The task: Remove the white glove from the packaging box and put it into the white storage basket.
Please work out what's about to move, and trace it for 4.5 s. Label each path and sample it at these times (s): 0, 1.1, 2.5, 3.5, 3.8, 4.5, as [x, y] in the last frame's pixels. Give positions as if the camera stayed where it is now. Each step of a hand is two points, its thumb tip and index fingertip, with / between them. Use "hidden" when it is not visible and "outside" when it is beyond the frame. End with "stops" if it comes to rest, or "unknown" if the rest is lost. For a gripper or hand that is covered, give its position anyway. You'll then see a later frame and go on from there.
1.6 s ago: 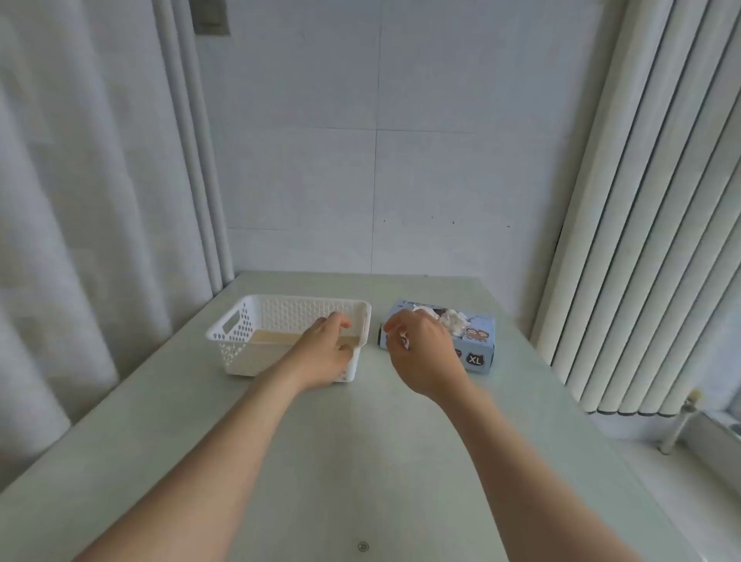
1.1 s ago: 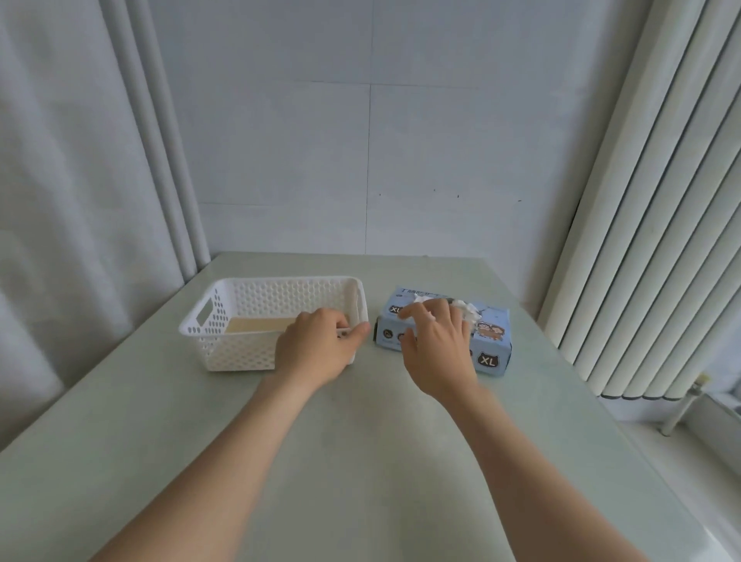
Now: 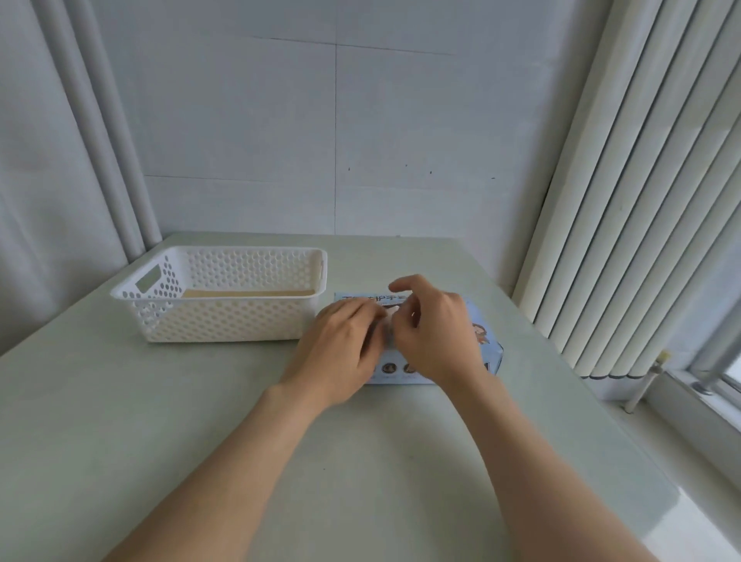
white glove: [390, 316] [397, 316] [397, 301] [412, 291] [444, 283] [426, 292]
left hand: [378, 323]/[382, 321] [381, 326]/[375, 311] [397, 306]/[386, 313] [397, 325]/[386, 317] [394, 325]/[383, 311] [420, 343]/[400, 313]
right hand: [410, 309]/[393, 292] [397, 306]/[391, 292] [405, 280]/[399, 275] [432, 273]/[414, 278] [463, 258]/[450, 266] [439, 290]/[428, 296]

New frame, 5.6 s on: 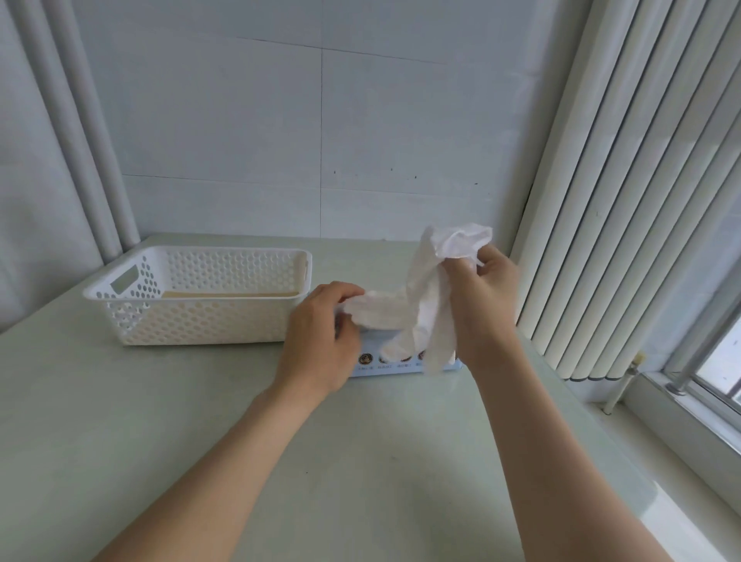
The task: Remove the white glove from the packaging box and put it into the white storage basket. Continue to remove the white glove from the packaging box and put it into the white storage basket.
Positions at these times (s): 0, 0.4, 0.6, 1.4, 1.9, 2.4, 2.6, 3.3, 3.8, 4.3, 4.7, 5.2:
white perforated storage basket: [205, 295] [205, 295] [205, 295] [205, 295] [221, 308] [223, 324] stops
blue glove packaging box: [388, 340] [380, 344] [380, 344] [397, 319] [405, 309] stops
white glove: [430, 297] [368, 354] [357, 355] [271, 338] [261, 328] [258, 295] [235, 268] [242, 242] [197, 292] [197, 300] [207, 307] [211, 282]
left hand: [344, 314]/[361, 294] [380, 295]/[368, 280] [340, 274]/[345, 303] [245, 276]/[246, 288] [273, 278]/[262, 300] [293, 250]/[282, 274] [316, 207]/[285, 247] [236, 187]/[238, 218] [175, 271]/[160, 264] [152, 302]/[164, 281] [201, 352]/[214, 322] [248, 298]/[253, 301]
right hand: [437, 254]/[444, 271] [372, 297]/[359, 301] [352, 293]/[366, 308] [367, 340]/[348, 309] [329, 321]/[322, 308] [315, 275]/[314, 292] [301, 251]/[298, 255] [313, 259]/[331, 276] [246, 286]/[249, 293] [290, 282]/[275, 278] [302, 320]/[279, 315] [287, 272]/[282, 279]

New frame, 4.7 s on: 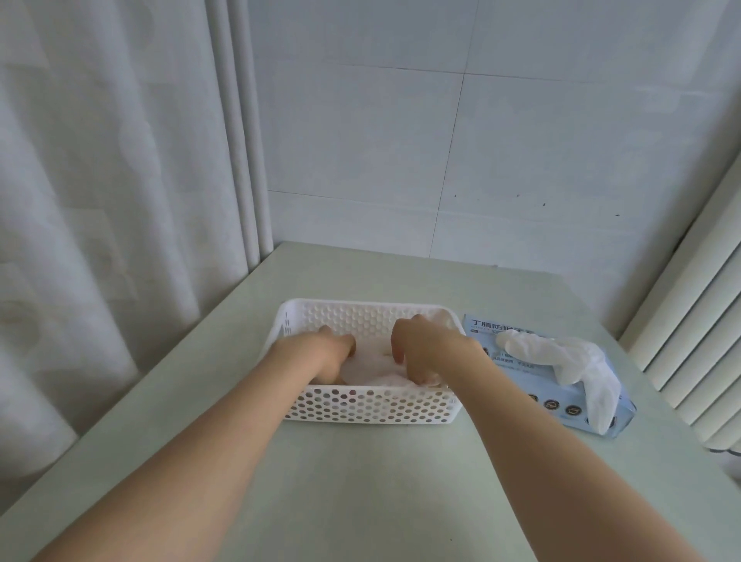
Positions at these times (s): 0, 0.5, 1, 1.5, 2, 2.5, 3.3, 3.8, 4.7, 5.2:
white perforated storage basket: [365, 363] [365, 363] [367, 365] [362, 345] stops
white glove: [372, 364] [394, 357] stops
white glove: [573, 364] [573, 364] [528, 348] [536, 326] [591, 317] [580, 326] [520, 345] [537, 327] [530, 335] [556, 353]
left hand: [340, 382]/[348, 351] [390, 343]/[391, 344] [494, 382]/[462, 368] [508, 344]/[494, 320] [541, 373]/[518, 365] [540, 321]/[556, 314] [518, 275]/[511, 294] [486, 289]/[485, 295] [475, 252]/[470, 274] [449, 261]/[466, 275]
right hand: [432, 366]/[407, 354] [428, 321]/[420, 326] [529, 361]/[533, 345] [558, 292]/[547, 301] [654, 260]/[628, 267] [638, 269]/[623, 269] [516, 310]/[496, 292] [533, 313]/[526, 306] [504, 296]/[505, 298] [490, 304]/[513, 329]

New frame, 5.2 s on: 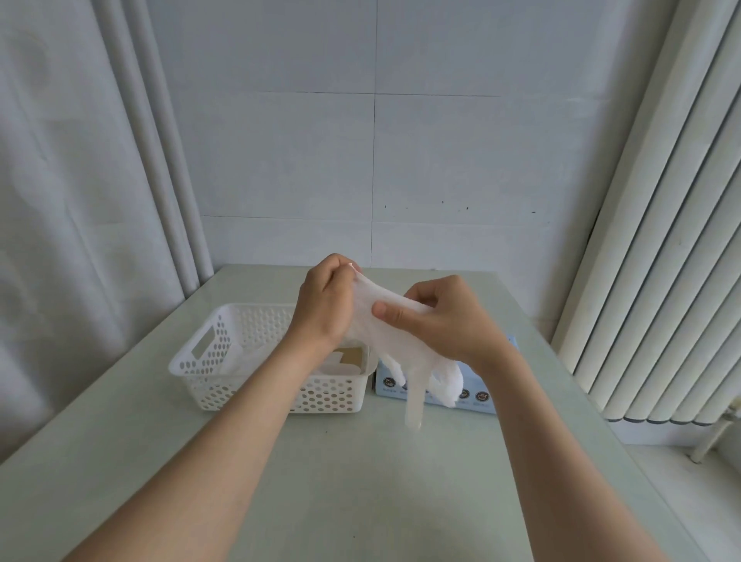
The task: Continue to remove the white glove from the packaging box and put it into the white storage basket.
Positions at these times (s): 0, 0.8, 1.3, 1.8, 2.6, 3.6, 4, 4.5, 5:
white glove: [399, 342] [352, 360] [292, 343] [256, 353] [279, 361] stops
left hand: [344, 268]/[358, 279] [314, 264]/[325, 273] [262, 295]/[274, 299] [231, 341]/[228, 310] [298, 322]/[304, 335] [414, 385]/[393, 359] [436, 368]/[415, 340] [441, 379]/[419, 340] [438, 342]/[430, 335]
right hand: [375, 304]/[407, 325] [367, 315]/[383, 328] [325, 312]/[334, 305] [296, 348]/[307, 326] [331, 322]/[329, 323] [452, 345]/[440, 342] [452, 338]/[446, 338] [470, 331]/[460, 329] [445, 333]/[439, 330]

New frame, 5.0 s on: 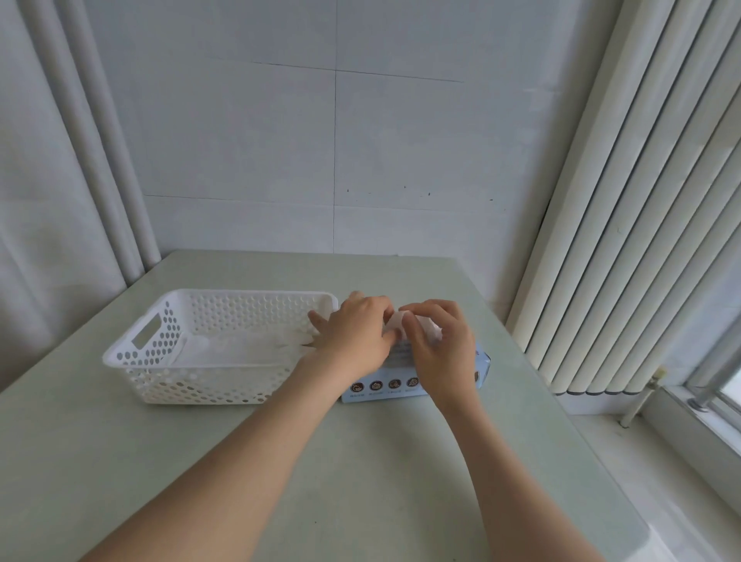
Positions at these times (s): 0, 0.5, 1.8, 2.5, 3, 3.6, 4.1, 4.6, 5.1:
white glove: [406, 324] [405, 322] [450, 299] [409, 326] [320, 332] [278, 310] [238, 310] [220, 342] [214, 340]
left hand: [400, 325]/[392, 319] [388, 315]/[383, 317] [411, 356]/[409, 321] [355, 316]/[390, 291] [346, 274]/[351, 274] [274, 256]/[274, 275] [229, 267]/[233, 280] [194, 319]/[188, 313] [221, 336]/[232, 325]
right hand: [407, 316]/[401, 313] [407, 340]/[403, 307] [466, 284]/[452, 285] [419, 287]/[409, 284] [344, 283]/[371, 306] [341, 289]/[330, 297] [302, 280]/[300, 288] [279, 321]/[269, 314] [286, 334]/[276, 328]

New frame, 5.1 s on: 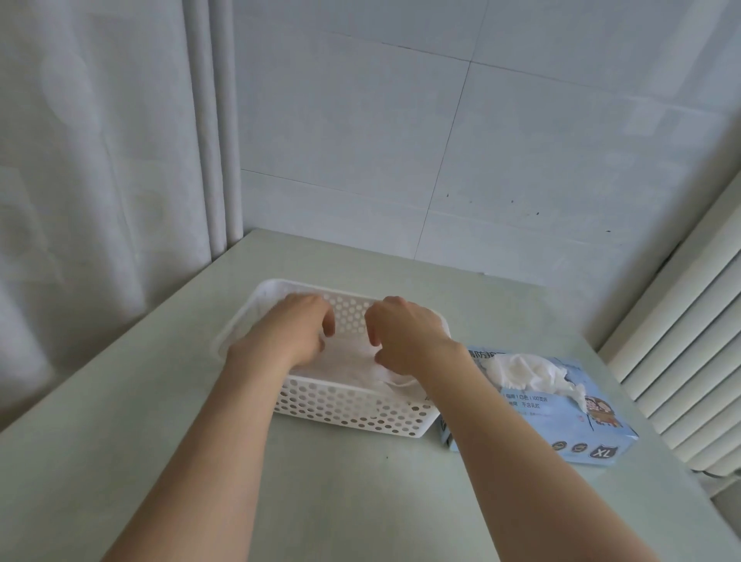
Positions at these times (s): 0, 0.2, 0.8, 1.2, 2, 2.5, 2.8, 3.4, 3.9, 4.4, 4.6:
blue glove packaging box: [537, 407] [537, 407] [537, 407] [537, 407] [545, 427] stops
white glove: [347, 363] [355, 363] [383, 375] stops
white glove: [529, 374] [529, 374] [529, 374] [529, 374] [537, 382] [562, 386] [583, 390] [640, 379] [511, 353] [453, 344] [456, 351]
left hand: [317, 341]/[329, 330] [336, 372]/[323, 346] [377, 323]/[380, 313] [485, 394]/[462, 357] [528, 424]/[485, 380] [534, 421]/[502, 367] [534, 420]/[500, 374] [527, 413]/[515, 365] [458, 277]/[480, 316] [440, 286]/[431, 260] [451, 290]/[442, 291]
right hand: [386, 351]/[375, 342] [410, 375]/[392, 366] [422, 334]/[403, 332] [543, 380]/[535, 358] [556, 359]/[553, 362] [589, 360]/[581, 360] [635, 365]/[619, 361] [692, 351]/[678, 341] [545, 301]/[539, 300] [456, 302]/[459, 294] [460, 304]/[458, 315]

